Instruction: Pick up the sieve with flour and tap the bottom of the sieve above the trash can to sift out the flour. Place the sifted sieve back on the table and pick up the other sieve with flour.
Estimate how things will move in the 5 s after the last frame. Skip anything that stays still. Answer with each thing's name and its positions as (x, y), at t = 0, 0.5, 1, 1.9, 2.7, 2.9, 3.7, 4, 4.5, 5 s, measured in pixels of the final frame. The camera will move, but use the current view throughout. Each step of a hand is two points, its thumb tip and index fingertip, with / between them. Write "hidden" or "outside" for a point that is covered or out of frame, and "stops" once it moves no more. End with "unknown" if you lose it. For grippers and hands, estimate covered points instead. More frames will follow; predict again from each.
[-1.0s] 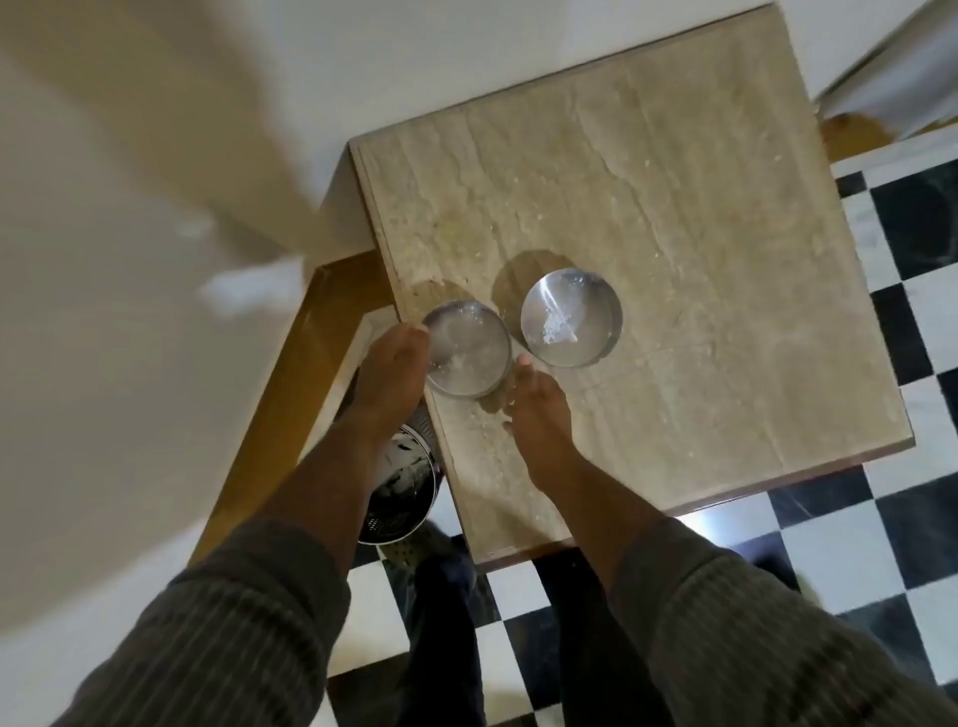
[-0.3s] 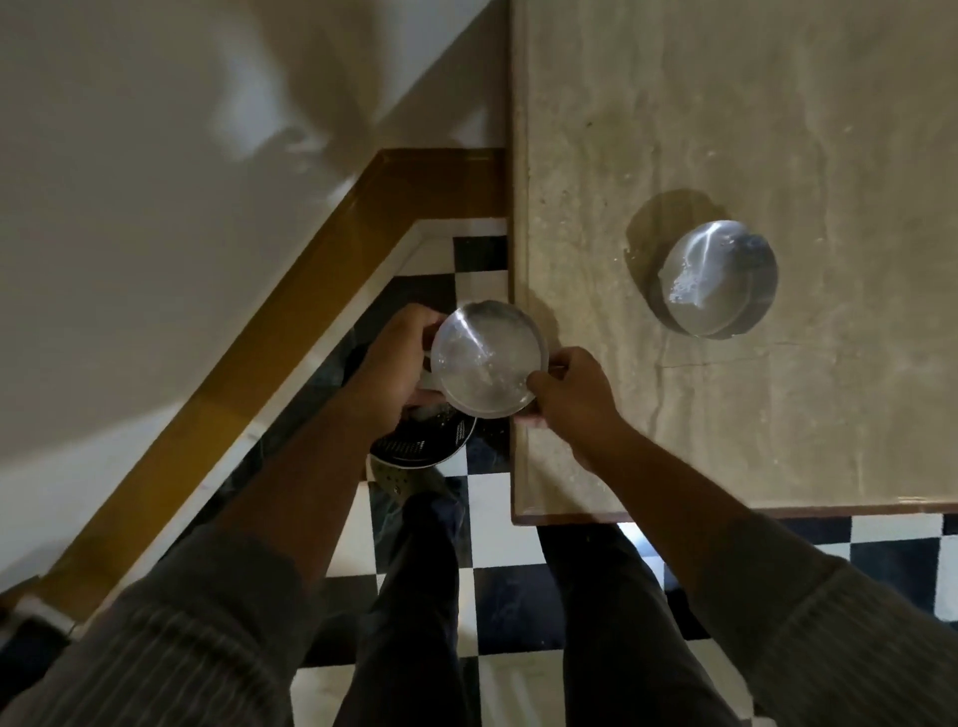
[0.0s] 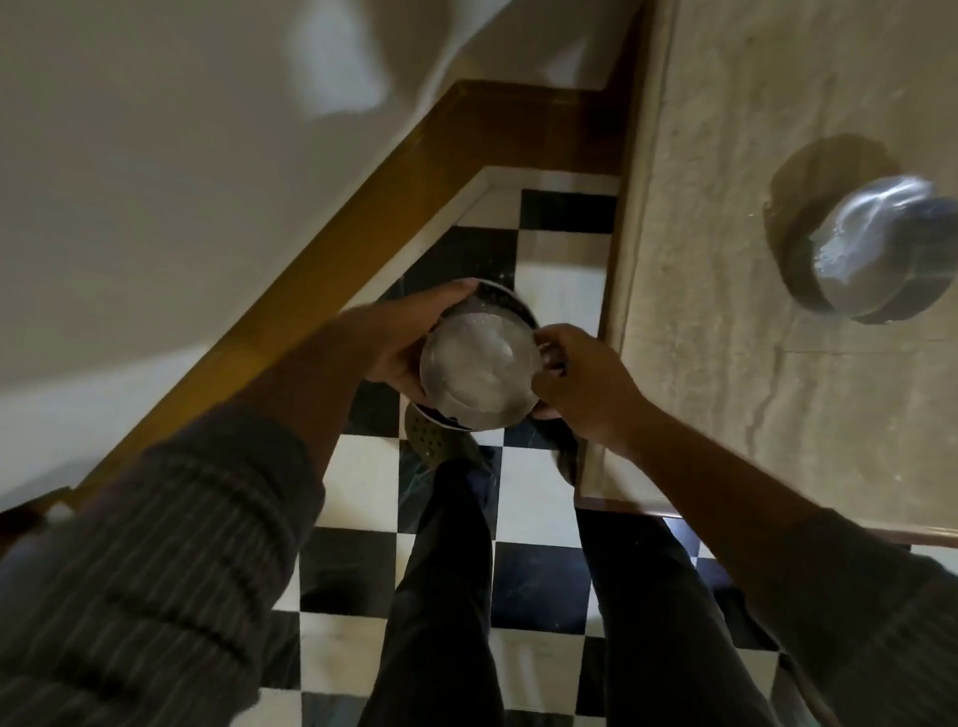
round steel sieve: (481, 366) (464, 353) (473, 356) (470, 342) (482, 319) (545, 279) (718, 229) (725, 234) stops
round steel sieve: (889, 249) (889, 249) (889, 249) (889, 249) (889, 249) (889, 249) (889, 249) (889, 249) (840, 256) (866, 249)
left hand: (486, 292)/(472, 337) (473, 339)/(490, 349) (485, 412)/(452, 296) (492, 394)/(447, 289) (444, 294)/(454, 284) (492, 242)/(506, 232) (689, 178)/(698, 188) (771, 128)/(779, 142) outside outside
right hand: (535, 383)/(530, 343) (509, 353)/(494, 305) (474, 373)/(518, 238) (487, 422)/(474, 342) (535, 315)/(521, 316) (611, 288)/(589, 297) (749, 273)/(730, 266) (823, 286)/(783, 300) (888, 311)/(856, 313) (924, 311)/(913, 304)

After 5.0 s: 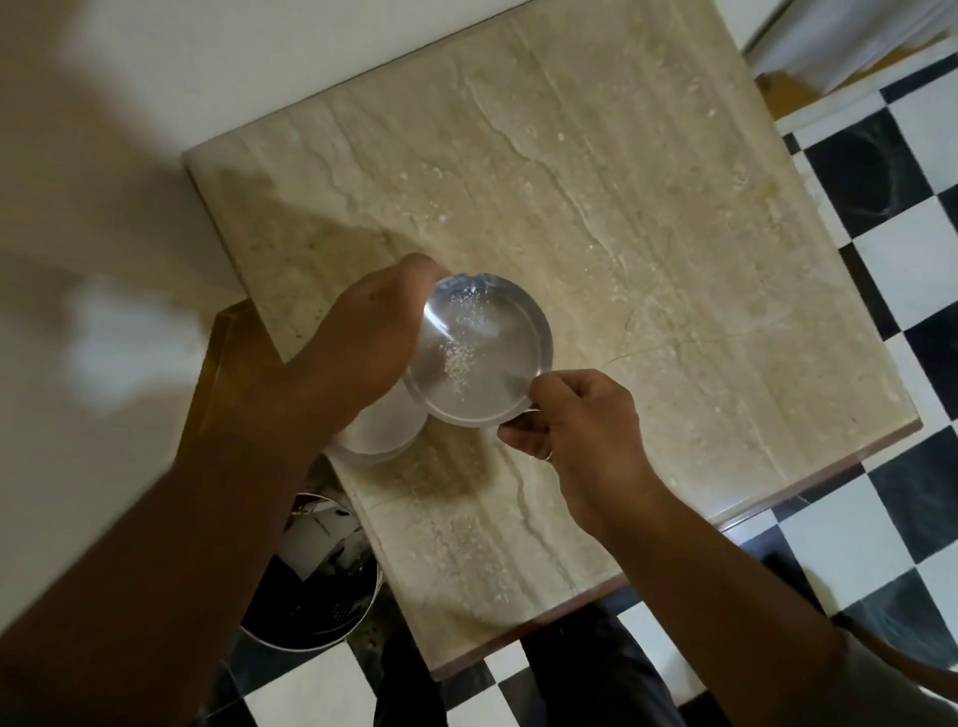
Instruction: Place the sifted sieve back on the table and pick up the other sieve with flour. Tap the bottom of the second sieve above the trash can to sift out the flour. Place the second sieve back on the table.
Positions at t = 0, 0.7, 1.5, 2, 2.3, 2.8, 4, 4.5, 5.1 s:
round steel sieve: (477, 349) (254, 561) (271, 567) (296, 544) (295, 552) (283, 559) (282, 565) (290, 446) (512, 338)
left hand: (427, 256)/(451, 304) (126, 582)/(166, 566) (245, 664)/(210, 530) (284, 632)/(212, 536) (290, 640)/(223, 534) (279, 651)/(214, 539) (117, 612)/(196, 590) (70, 464)/(176, 452) (453, 322)/(485, 322)
right hand: (530, 385)/(523, 381) (265, 594)/(261, 578) (274, 633)/(245, 568) outside/(233, 608) (264, 702)/(214, 569) (298, 700)/(235, 590) (309, 574)/(299, 561) (347, 432)/(313, 453) (571, 324)/(559, 345)

